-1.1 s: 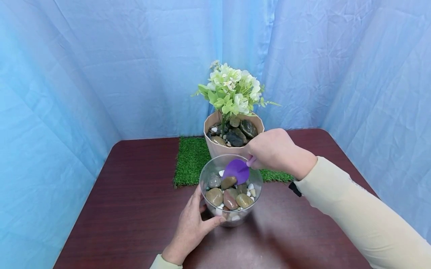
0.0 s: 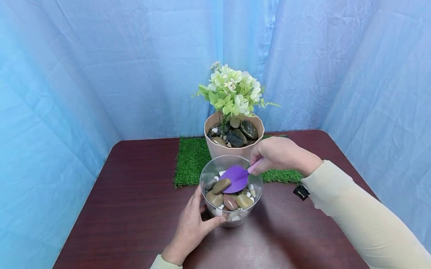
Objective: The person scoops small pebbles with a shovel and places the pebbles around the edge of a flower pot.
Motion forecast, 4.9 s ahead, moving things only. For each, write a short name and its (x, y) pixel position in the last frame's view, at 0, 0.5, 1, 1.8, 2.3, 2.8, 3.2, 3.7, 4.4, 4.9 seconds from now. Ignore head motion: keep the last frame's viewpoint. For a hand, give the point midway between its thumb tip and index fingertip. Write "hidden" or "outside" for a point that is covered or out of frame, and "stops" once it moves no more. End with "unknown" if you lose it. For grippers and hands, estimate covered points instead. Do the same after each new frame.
small purple shovel: (236, 178) (234, 181) (228, 188) (229, 185) (232, 177) (235, 164) (240, 151) (246, 139) (246, 135) (246, 135)
elongated brown pebble: (222, 186) (214, 191) (216, 195) (215, 190) (217, 179) (220, 163) (225, 147) (232, 134) (234, 131) (233, 131)
right hand: (254, 171) (250, 174) (244, 180) (248, 179) (253, 174) (257, 164) (262, 154) (265, 144) (262, 140) (261, 140)

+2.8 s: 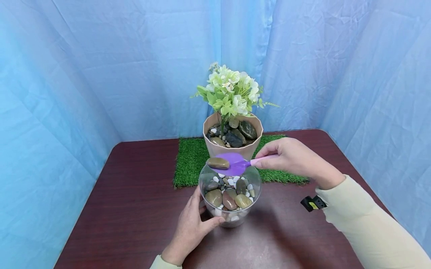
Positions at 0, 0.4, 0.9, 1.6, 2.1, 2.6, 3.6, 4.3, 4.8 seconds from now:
small purple shovel: (233, 164) (238, 151) (244, 139) (245, 135) (244, 135) (244, 135) (241, 134) (241, 134) (240, 139)
elongated brown pebble: (218, 163) (223, 147) (230, 134) (232, 131) (231, 131) (231, 132) (226, 141) stops
right hand: (256, 164) (260, 154) (263, 143) (260, 140) (259, 140) (259, 140) (258, 138) (260, 139) (261, 143)

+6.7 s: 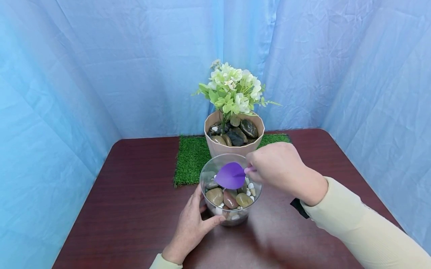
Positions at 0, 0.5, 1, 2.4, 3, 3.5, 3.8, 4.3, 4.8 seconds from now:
small purple shovel: (232, 176) (235, 177) (234, 181) (227, 190) (229, 191) (230, 190) (230, 189) (230, 186) (230, 183)
broad rounded tan pebble: (215, 197) (215, 197) (215, 197) (212, 194) (213, 194) (213, 193) (213, 191) (213, 189) (212, 185)
right hand: (258, 168) (259, 169) (256, 168) (251, 179) (244, 185) (245, 184) (246, 183) stops

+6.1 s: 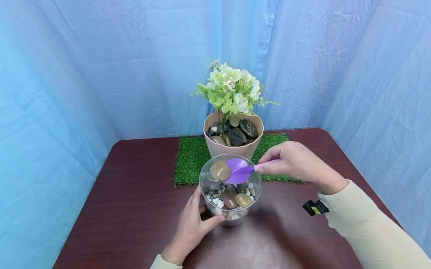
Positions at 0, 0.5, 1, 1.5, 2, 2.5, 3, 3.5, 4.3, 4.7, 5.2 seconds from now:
small purple shovel: (238, 171) (248, 160) (262, 143) (268, 136) (272, 136) (273, 135) (273, 135) (271, 133) (269, 134) (264, 136) (256, 149)
broad rounded tan pebble: (220, 171) (230, 157) (244, 138) (253, 130) (255, 130) (257, 130) (253, 132) (245, 141) stops
right hand: (258, 170) (269, 160) (282, 148) (286, 142) (289, 140) (290, 139) (290, 139) (289, 138) (288, 139) (285, 142) (278, 151)

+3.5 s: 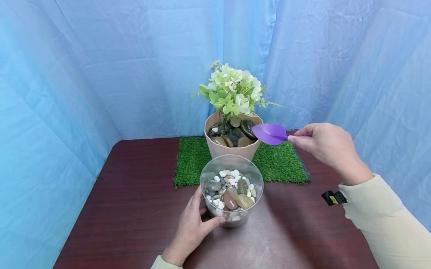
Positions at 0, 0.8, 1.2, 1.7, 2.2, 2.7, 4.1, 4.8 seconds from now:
small purple shovel: (272, 134) (270, 135) (266, 137) (257, 150) (251, 160) (250, 168) (247, 179) (247, 181)
right hand: (291, 140) (289, 140) (287, 143) (280, 153) (273, 160) (271, 164) (265, 169) (268, 167)

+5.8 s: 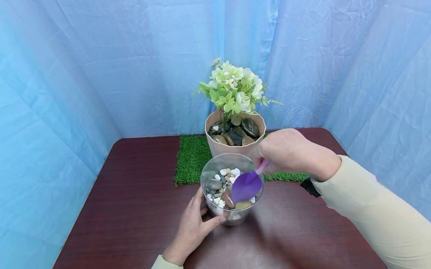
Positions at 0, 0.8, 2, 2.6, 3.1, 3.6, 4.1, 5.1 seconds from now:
small purple shovel: (248, 186) (245, 192) (239, 193) (238, 192) (236, 192) (236, 184) (238, 176) (244, 158)
oval yellowish pebble: (244, 205) (237, 209) (229, 207) (225, 203) (221, 200) (221, 191) (223, 181) (228, 162)
right hand: (265, 171) (262, 178) (258, 182) (257, 184) (256, 183) (257, 177) (260, 170) (267, 154)

